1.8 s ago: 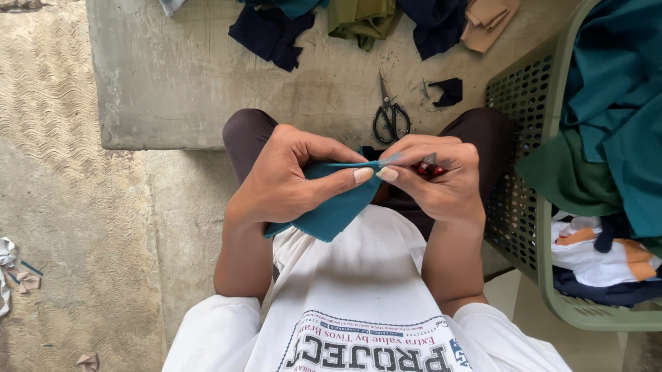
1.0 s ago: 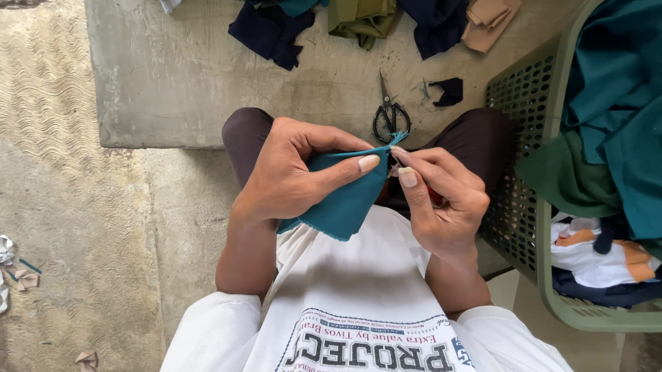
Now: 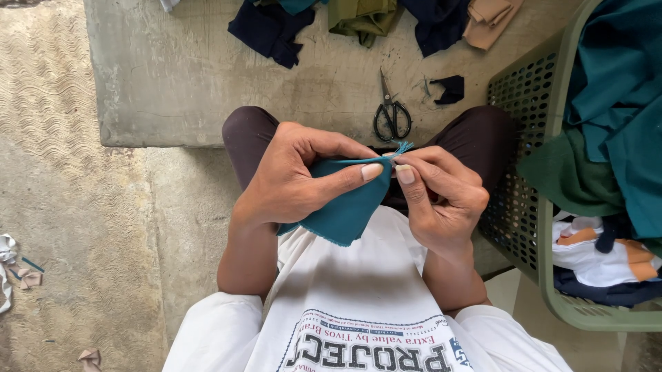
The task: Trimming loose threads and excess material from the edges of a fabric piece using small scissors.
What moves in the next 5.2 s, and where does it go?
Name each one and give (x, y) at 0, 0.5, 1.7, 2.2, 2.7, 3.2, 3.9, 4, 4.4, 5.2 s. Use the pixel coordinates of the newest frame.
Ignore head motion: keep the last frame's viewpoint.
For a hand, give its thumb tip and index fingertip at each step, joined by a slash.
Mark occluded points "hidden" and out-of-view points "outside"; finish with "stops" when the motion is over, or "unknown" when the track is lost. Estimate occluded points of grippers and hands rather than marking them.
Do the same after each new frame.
red-handled thread snips: (405, 174) (404, 175) (413, 182) (414, 186) (414, 186) (414, 186) (414, 184) (414, 184) (415, 186) (419, 169)
left hand: (370, 168)/(378, 159) (369, 167)/(377, 158) (378, 166)/(386, 153) (380, 168)/(391, 157) (379, 169)/(387, 156) (379, 170)/(387, 158) (379, 165)/(390, 154) (380, 164)/(390, 153) (380, 168)/(391, 157) (363, 182)/(374, 167)
right hand: (400, 163)/(390, 157) (400, 166)/(389, 160) (402, 161)/(395, 155) (402, 160)/(399, 156) (404, 165)/(399, 158) (405, 166)/(401, 153) (404, 164)/(399, 148) (404, 163)/(399, 149) (402, 164)/(399, 161) (377, 195)/(370, 143)

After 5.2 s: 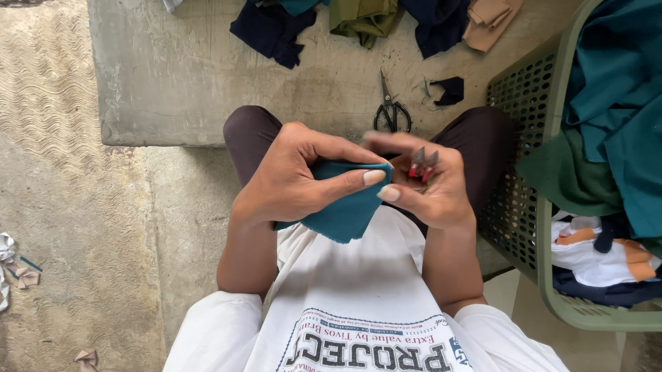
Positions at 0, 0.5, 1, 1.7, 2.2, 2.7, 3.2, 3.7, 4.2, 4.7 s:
teal fabric piece: (341, 205) (350, 165) (366, 186) (332, 128) (324, 123) (317, 127) (307, 121) (324, 127) (323, 128) (323, 132)
red-handled thread snips: (422, 168) (429, 169) (433, 164) (432, 173) (433, 168) (433, 164) (424, 166) (406, 170) (411, 169) (412, 169)
left hand: (367, 180)/(378, 165) (351, 166)/(353, 111) (335, 146)/(380, 172) (362, 151)/(354, 117) (379, 152)/(366, 125) (371, 143)/(353, 119) (354, 136)/(338, 122) (376, 135)/(360, 143) (378, 142)/(356, 153) (380, 150)/(358, 157)
right hand: (380, 193)/(374, 142) (382, 173)/(383, 161) (392, 159)/(400, 117) (380, 169)/(392, 126) (391, 154)/(390, 148) (397, 153)/(393, 138) (456, 148)/(399, 124) (411, 170)/(405, 144) (414, 172)/(409, 149) (415, 174)/(409, 153)

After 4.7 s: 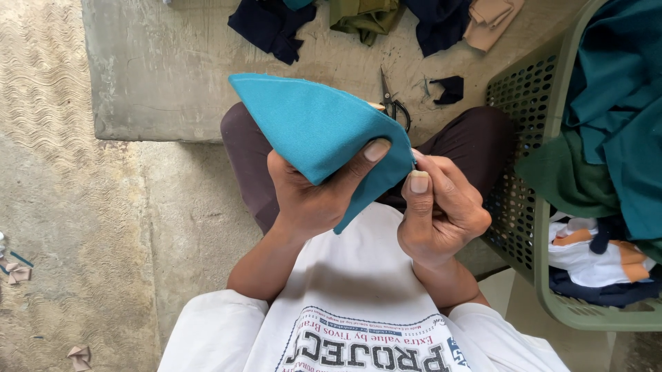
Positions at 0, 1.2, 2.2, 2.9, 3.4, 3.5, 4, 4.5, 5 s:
red-handled thread snips: (416, 169) (422, 172) (444, 177) (473, 160) (422, 172) (416, 173) stops
left hand: (385, 150)/(362, 157) (384, 160)/(370, 152) (386, 166)/(369, 153) (373, 166)/(357, 155) (373, 163)/(358, 126) (371, 165)/(360, 139) (377, 162)/(364, 142) (378, 163)/(366, 150) (379, 165)/(365, 160)
right hand: (418, 174)/(412, 153) (427, 173)/(420, 150) (415, 182)/(434, 131) (444, 140)/(444, 148) (439, 163)/(409, 134) (427, 172)/(407, 145) (422, 175)/(406, 156) (422, 173)/(401, 162) (421, 173)/(405, 162)

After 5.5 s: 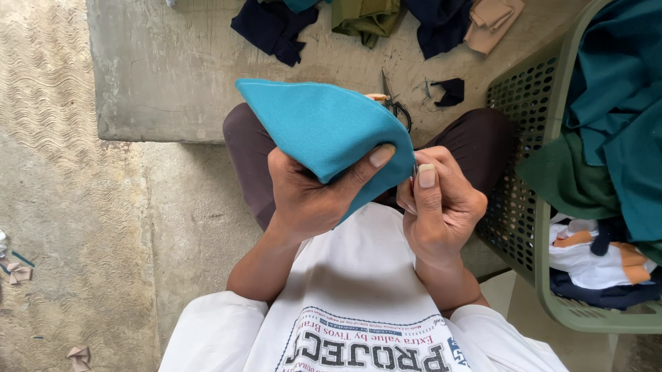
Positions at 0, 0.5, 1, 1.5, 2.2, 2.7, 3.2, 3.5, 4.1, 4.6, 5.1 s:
teal fabric piece: (331, 132) (332, 132) (333, 131) (332, 132) (333, 133) (334, 133) (335, 133) (355, 146) (358, 127) (390, 130) (341, 121)
red-handled thread snips: (416, 172) (415, 173) (416, 171) (415, 169) (416, 170) (418, 170) (420, 172) (442, 166) (458, 174) (491, 122) (411, 135)
left hand: (378, 162)/(364, 157) (380, 162)/(369, 149) (379, 160)/(367, 153) (380, 160)/(366, 152) (380, 162)/(364, 161) (381, 163)/(369, 156) (385, 166)/(374, 145) (385, 196)/(380, 172) (347, 155)/(329, 126) (377, 191)/(386, 149) (351, 117)/(360, 99)
right hand: (421, 174)/(407, 158) (423, 176)/(406, 156) (423, 175)/(411, 157) (423, 175)/(411, 152) (421, 173)/(408, 156) (426, 173)/(408, 155) (435, 165)/(415, 148) (423, 180)/(410, 146) (418, 160)/(425, 157) (458, 100)/(452, 103) (364, 141)/(382, 95)

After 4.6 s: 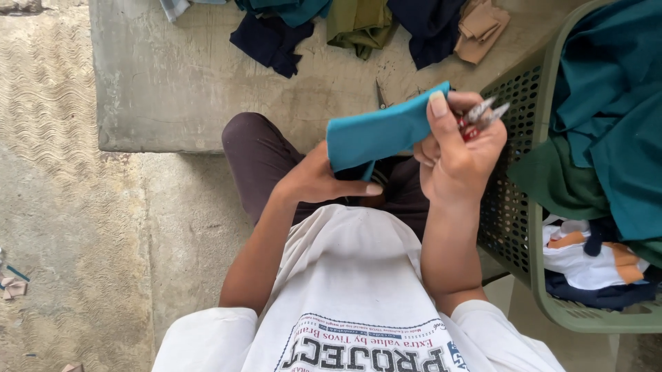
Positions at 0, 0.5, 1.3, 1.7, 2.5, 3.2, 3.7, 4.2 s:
teal fabric piece: (381, 132) (334, 124) (351, 135) (349, 146) (338, 127) (336, 125) stops
red-handled thread snips: (475, 122) (401, 138) (434, 153) (433, 152) (448, 162) (406, 169) (400, 168) (401, 164)
left hand: (371, 192)/(378, 152) (343, 120)/(351, 103) (314, 190)/(364, 107) (388, 160)/(390, 141) (378, 173)/(364, 149) (368, 162)/(348, 137) (367, 161)/(348, 142) (370, 161)/(353, 144)
right hand: (443, 102)/(438, 105) (357, 144)/(373, 100) (385, 142)/(399, 133) (386, 136)/(399, 130) (387, 159)/(404, 151) (417, 172)/(400, 151) (405, 172)/(398, 153) (401, 172)/(404, 152)

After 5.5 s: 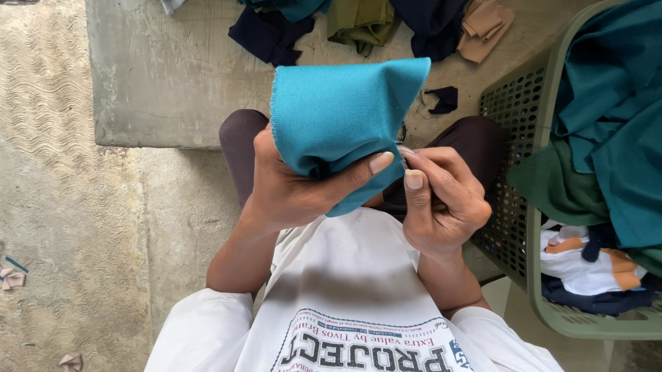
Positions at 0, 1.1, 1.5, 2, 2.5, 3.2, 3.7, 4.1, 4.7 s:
teal fabric piece: (342, 124) (350, 128) (350, 130) (348, 130) (351, 130) (366, 140) stops
red-handled thread snips: (405, 163) (408, 163) (407, 163) (406, 162) (410, 163) (420, 162) (420, 163) (422, 162) (431, 160)
left hand: (375, 164)/(360, 150) (382, 171)/(361, 172) (384, 170)/(359, 176) (378, 161)/(355, 164) (381, 169)/(361, 171) (397, 173)/(373, 172) stops
right hand: (405, 172)/(407, 152) (409, 172)/(408, 152) (409, 171)/(408, 155) (409, 172)/(405, 151) (408, 170)/(412, 146) (420, 168)/(425, 149) (419, 172)/(427, 149) (420, 169)/(428, 150) (432, 169)/(435, 143)

